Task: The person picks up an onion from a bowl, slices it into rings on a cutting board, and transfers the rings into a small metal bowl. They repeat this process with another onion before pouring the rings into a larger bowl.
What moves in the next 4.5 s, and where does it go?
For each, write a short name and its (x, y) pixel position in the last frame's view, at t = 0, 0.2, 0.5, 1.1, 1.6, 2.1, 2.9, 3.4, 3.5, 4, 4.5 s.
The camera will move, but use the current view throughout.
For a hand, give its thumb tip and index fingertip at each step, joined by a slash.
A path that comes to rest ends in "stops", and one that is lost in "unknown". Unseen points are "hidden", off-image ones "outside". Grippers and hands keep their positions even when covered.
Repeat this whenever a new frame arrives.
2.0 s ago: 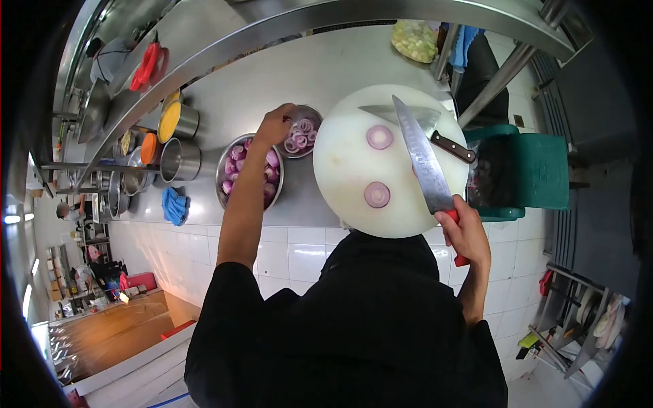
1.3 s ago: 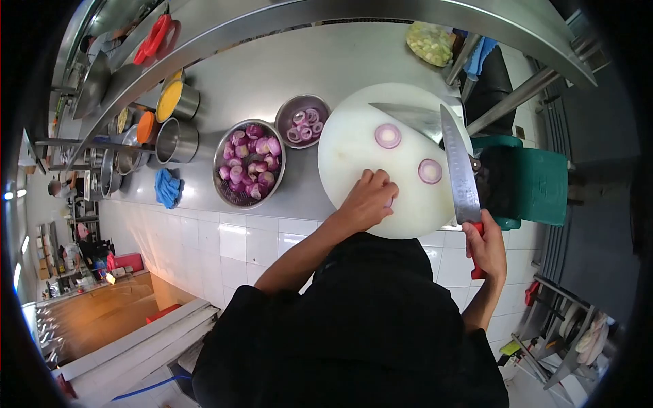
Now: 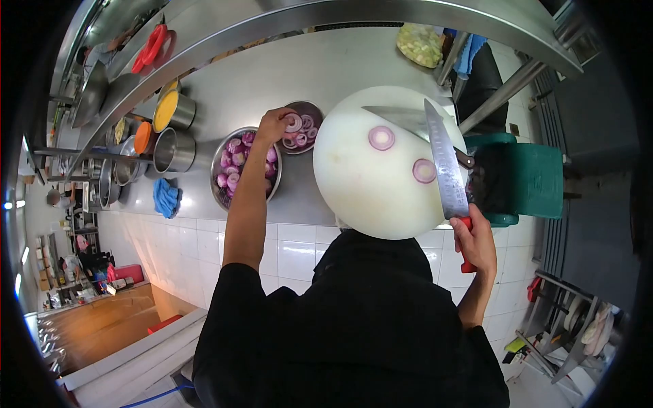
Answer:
red-handled chef's knife: (450, 182) (450, 182) (450, 180) (451, 180) (463, 191) (471, 192) (487, 235) (473, 207) (470, 200) (474, 190) (468, 183)
red onion slice: (382, 138) (382, 138) (382, 138) (382, 138) (382, 138) (382, 138) (382, 138) (382, 138) (382, 138) (383, 146) (286, 120)
thin single onion ring: hidden hidden hidden hidden hidden hidden (383, 72) (293, 98) (282, 115) hidden hidden
left hand: (292, 116)/(296, 112) (291, 115)/(294, 111) (292, 116)/(293, 109) (291, 118)/(291, 115) (291, 119)/(291, 112) (303, 113)/(294, 107) (374, 76)/(379, 73) (286, 106)/(285, 104) (289, 115)/(290, 111) (384, 155)/(376, 136) (287, 116)/(287, 110)
right hand: (452, 219)/(461, 224) (452, 219)/(461, 223) (452, 218)/(461, 222) (453, 218)/(462, 221) (461, 227)/(467, 231) (468, 226)/(474, 230) (473, 271)/(479, 274) (467, 256)/(472, 244) (469, 249)/(473, 237) (475, 238)/(476, 223) (470, 230)/(471, 217)

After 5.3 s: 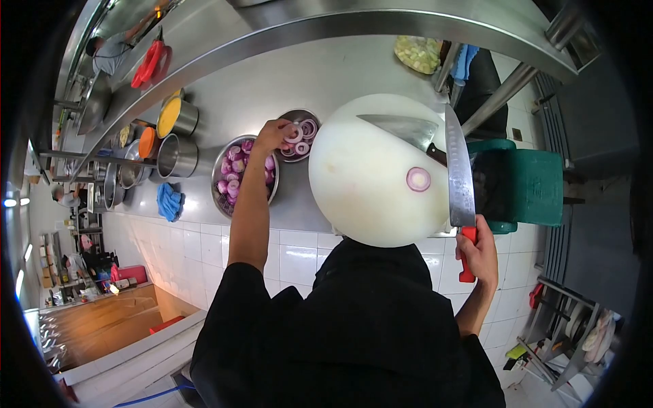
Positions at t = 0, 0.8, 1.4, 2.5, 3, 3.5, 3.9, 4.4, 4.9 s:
red-handled chef's knife: (461, 191) (461, 192) (458, 190) (470, 201) (479, 206) (470, 193) (463, 190) (461, 190) (457, 199)
red onion slice: (418, 180) (418, 180) (418, 180) (418, 180) (416, 187) (278, 133) (283, 130) stops
left hand: (294, 128)/(294, 127) (296, 125)/(295, 120) (297, 126)/(297, 122) (289, 122)/(286, 118) (416, 191)/(413, 173) (280, 128)/(283, 122) (284, 125)/(290, 123) (282, 124)/(289, 113) (287, 121)/(288, 119)
right hand: (461, 238)/(462, 224) (460, 239)/(461, 226) (456, 238)/(458, 225) (465, 247)/(468, 234) (472, 249)/(475, 236) (468, 238)/(470, 229) (461, 236)/(464, 226) (460, 235)/(463, 224) (460, 244)/(460, 224)

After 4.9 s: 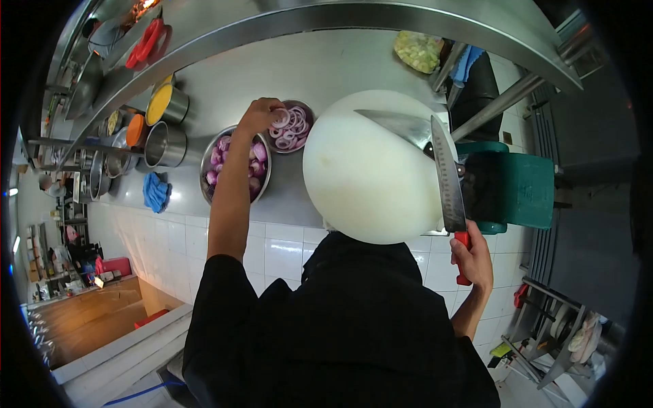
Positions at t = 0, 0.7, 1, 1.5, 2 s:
red-handled chef's knife: (452, 199) (387, 172) stops
dark-handled wide knife: (413, 131) (413, 131) (416, 138) (507, 221) (481, 175)
left hand: (283, 112)/(284, 110) (277, 110)/(273, 109) (272, 121)/(276, 103) (247, 112)/(246, 101) (255, 108)/(255, 107)
right hand: (454, 243)/(454, 223) (440, 182)/(436, 162) (454, 180)/(448, 155) (530, 247)/(532, 235) (500, 186)/(498, 180)

